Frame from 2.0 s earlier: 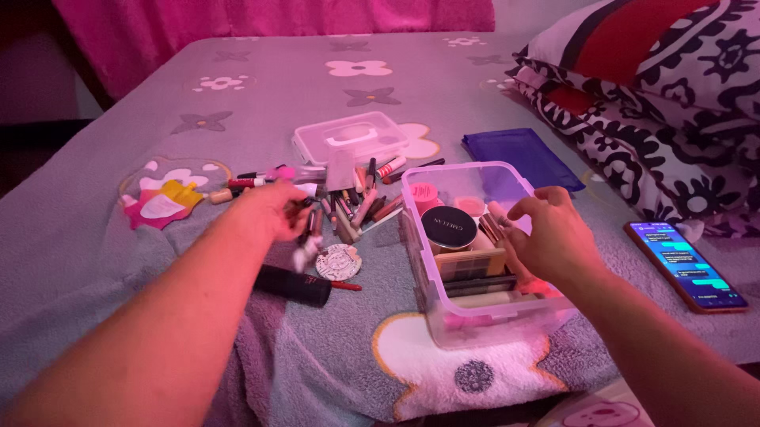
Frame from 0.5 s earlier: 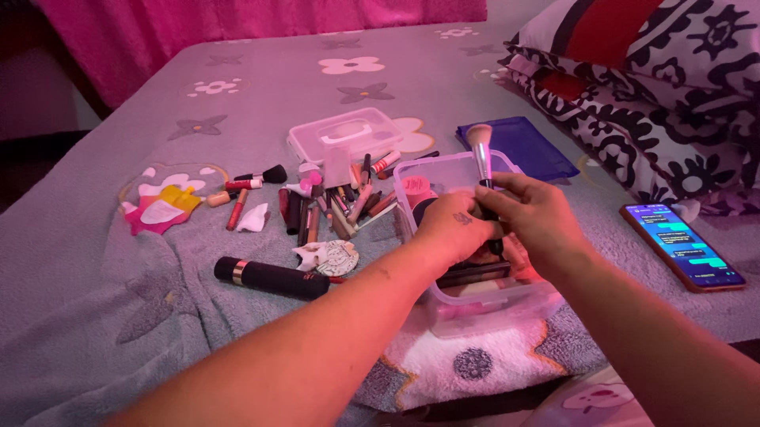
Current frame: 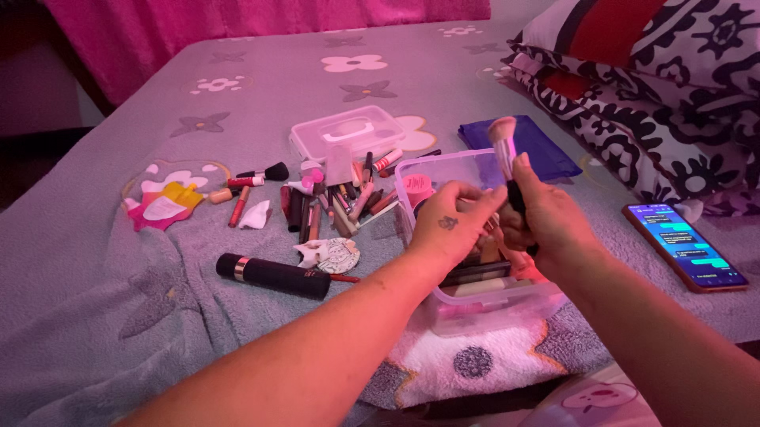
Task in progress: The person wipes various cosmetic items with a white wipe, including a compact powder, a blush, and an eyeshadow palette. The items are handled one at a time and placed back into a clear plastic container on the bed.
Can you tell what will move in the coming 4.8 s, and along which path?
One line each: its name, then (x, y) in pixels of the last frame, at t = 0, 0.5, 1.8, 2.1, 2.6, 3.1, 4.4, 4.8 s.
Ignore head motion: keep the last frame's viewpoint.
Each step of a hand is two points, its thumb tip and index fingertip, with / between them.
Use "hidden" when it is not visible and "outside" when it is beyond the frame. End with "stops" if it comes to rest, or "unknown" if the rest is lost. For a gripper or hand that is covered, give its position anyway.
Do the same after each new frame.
black-handled makeup brush: (513, 187) (482, 193) (468, 191) (467, 187) (368, 201) (381, 247) stops
left hand: (502, 190)/(486, 200) (486, 182)/(485, 208) (466, 176)/(468, 199) (465, 170)/(472, 193) (377, 194)/(373, 206) (396, 221)/(385, 211) (382, 189)/(382, 183) (375, 167)/(346, 126)
right hand: (523, 158)/(508, 203) (498, 181)/(491, 210) (480, 196)/(477, 215) (483, 193)/(474, 212) (492, 185)/(485, 207) (490, 184)/(483, 205) (481, 181)/(476, 202) (483, 181)/(477, 203)

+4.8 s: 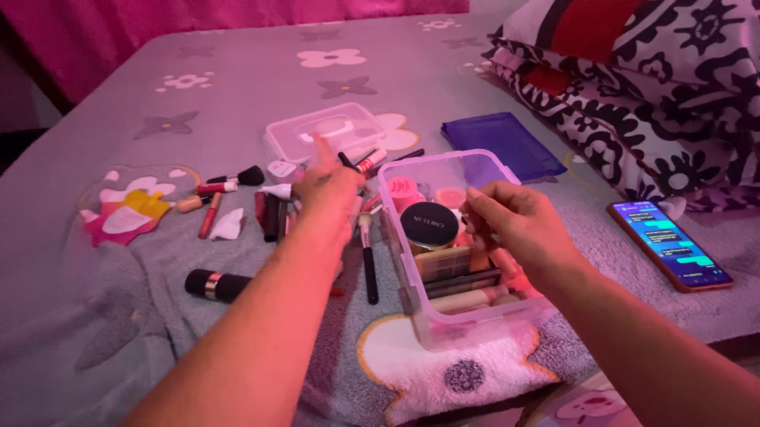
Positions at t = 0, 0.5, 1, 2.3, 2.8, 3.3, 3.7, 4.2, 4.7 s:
rose-gold cosmetic tube: (325, 157) (493, 160) (501, 192) (589, 248) (586, 230) (565, 167) (528, 185) (490, 184) (549, 159)
left hand: (359, 177)/(327, 133) (460, 189)/(460, 193) (442, 191)/(444, 203) (462, 204)/(457, 200) (464, 207)/(464, 207) (467, 210)/(460, 207) (492, 216)/(490, 218) (485, 223)/(490, 217) (460, 204)/(470, 214)
right hand: (474, 193)/(468, 215) (497, 188)/(475, 186) (510, 186)/(494, 189) (573, 150)/(576, 146) (574, 242)/(576, 238) (577, 154)/(592, 150) (543, 151)/(534, 168) (499, 186)/(483, 190) (551, 161)/(545, 160)

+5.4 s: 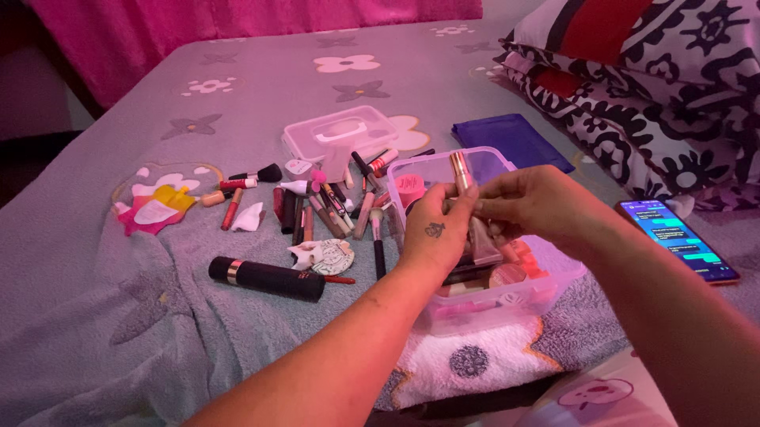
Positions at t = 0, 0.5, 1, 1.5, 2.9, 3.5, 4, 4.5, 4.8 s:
rose-gold cosmetic tube: (473, 208) (477, 210) (505, 209) (494, 213) (492, 211) (487, 209) (488, 208) (493, 231) (493, 231)
lip gloss with pink cap: (363, 213) (363, 213) (363, 213) (363, 213) (363, 213) (363, 204) (355, 184) (412, 134) (467, 153)
left hand: (473, 189)/(469, 197) (476, 196)/(472, 198) (471, 201)/(466, 194) (473, 203)/(469, 195) (449, 193)/(447, 182) (373, 227)/(366, 195) (375, 208)/(371, 197) (411, 148)/(419, 130) (458, 167)/(475, 155)
right hand: (479, 205)/(474, 209) (485, 223)/(478, 221) (507, 226)/(515, 212) (500, 228)/(512, 208) (501, 244)/(510, 245) (500, 247)/(506, 236) (496, 235)/(505, 221) (480, 173)/(477, 172) (489, 155)/(469, 177)

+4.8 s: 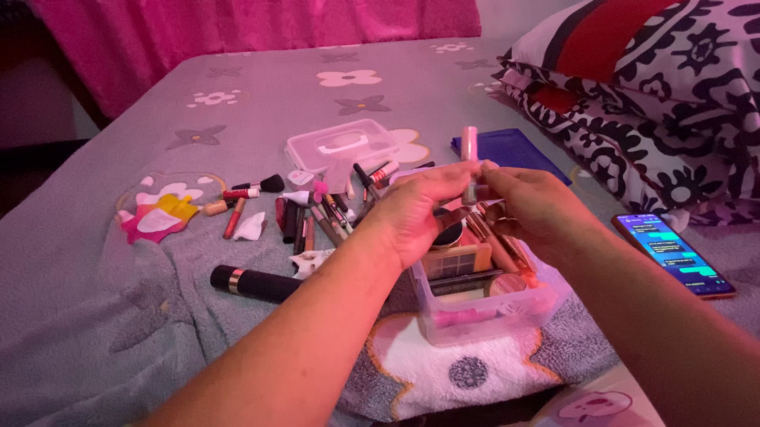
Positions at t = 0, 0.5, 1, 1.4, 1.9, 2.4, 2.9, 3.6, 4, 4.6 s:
lip gloss with pink cap: (470, 164) (484, 177) (503, 181) (515, 190) (505, 205) (504, 216) (500, 217) stops
left hand: (462, 177)/(478, 166) (479, 194)/(493, 182) (481, 217)/(483, 197) (480, 228)/(477, 202) (472, 238)/(474, 214) (467, 256)/(470, 228) (467, 263)/(466, 222) (469, 265)/(465, 222) (469, 265)/(466, 226) (385, 216)/(379, 203)
right hand: (491, 166)/(471, 187) (492, 167)/(483, 177) (500, 171)/(501, 186) (507, 192)/(522, 196) (499, 215)/(518, 207) (489, 219)/(516, 223) (499, 235)/(515, 227) (503, 237)/(516, 234) stops

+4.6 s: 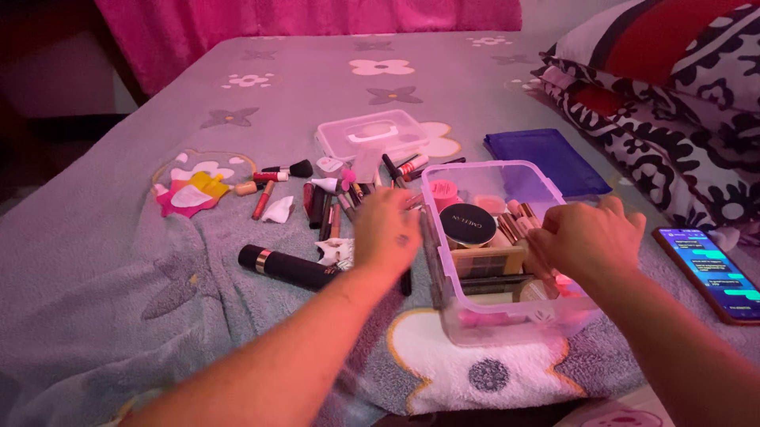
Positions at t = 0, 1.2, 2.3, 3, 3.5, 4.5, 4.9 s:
dark red tube with white cap: (309, 198) (304, 192) (518, 159) (397, 197) hidden hidden hidden
left hand: (414, 209)/(409, 195) (323, 192)/(315, 199) (510, 196)/(520, 192) (424, 190)/(415, 191) (390, 221)/(380, 207) (375, 211)/(369, 217) (371, 217)/(373, 213)
right hand: (535, 238)/(549, 240) (528, 233)/(545, 239) (531, 147)/(506, 167) (465, 195)/(455, 193) (491, 193)/(479, 192) (491, 199)/(476, 198) (476, 198)/(466, 200)

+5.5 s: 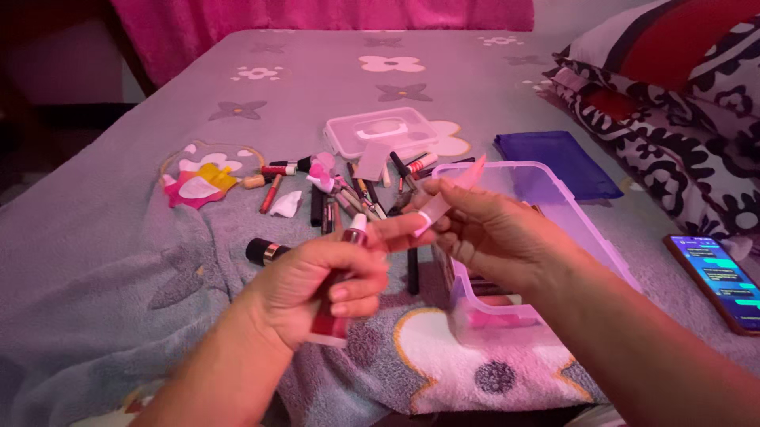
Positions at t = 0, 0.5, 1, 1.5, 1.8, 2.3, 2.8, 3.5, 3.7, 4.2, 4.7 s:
dark red tube with white cap: (340, 282) (396, 249) (402, 242) (408, 243) (437, 205) (427, 248) (447, 204) (428, 178) (410, 162) (437, 198) (433, 201)
pale pink squeeze tube: (451, 193) (461, 195) (466, 208) (458, 229) (473, 209) (508, 184) (526, 180) (485, 195) (470, 226) (470, 250) (490, 281)
left hand: (377, 263)/(422, 228) (448, 209)/(445, 228) (451, 222)/(440, 238) (451, 215)/(449, 233) (489, 195)/(479, 208) (478, 194)/(482, 201) (492, 180)/(468, 198) (446, 156)/(468, 168) (414, 131)/(426, 148) (374, 114)/(420, 159) (378, 89)/(396, 144)
right hand: (446, 183)/(426, 192) (465, 174)/(447, 206) (497, 145)/(484, 168) (476, 171)/(472, 189) (497, 154)/(493, 178) (550, 136)/(543, 150) (509, 159)/(504, 172) (469, 180)/(442, 173) (457, 189)/(429, 197) (441, 203)/(450, 221) (457, 197)/(455, 218)

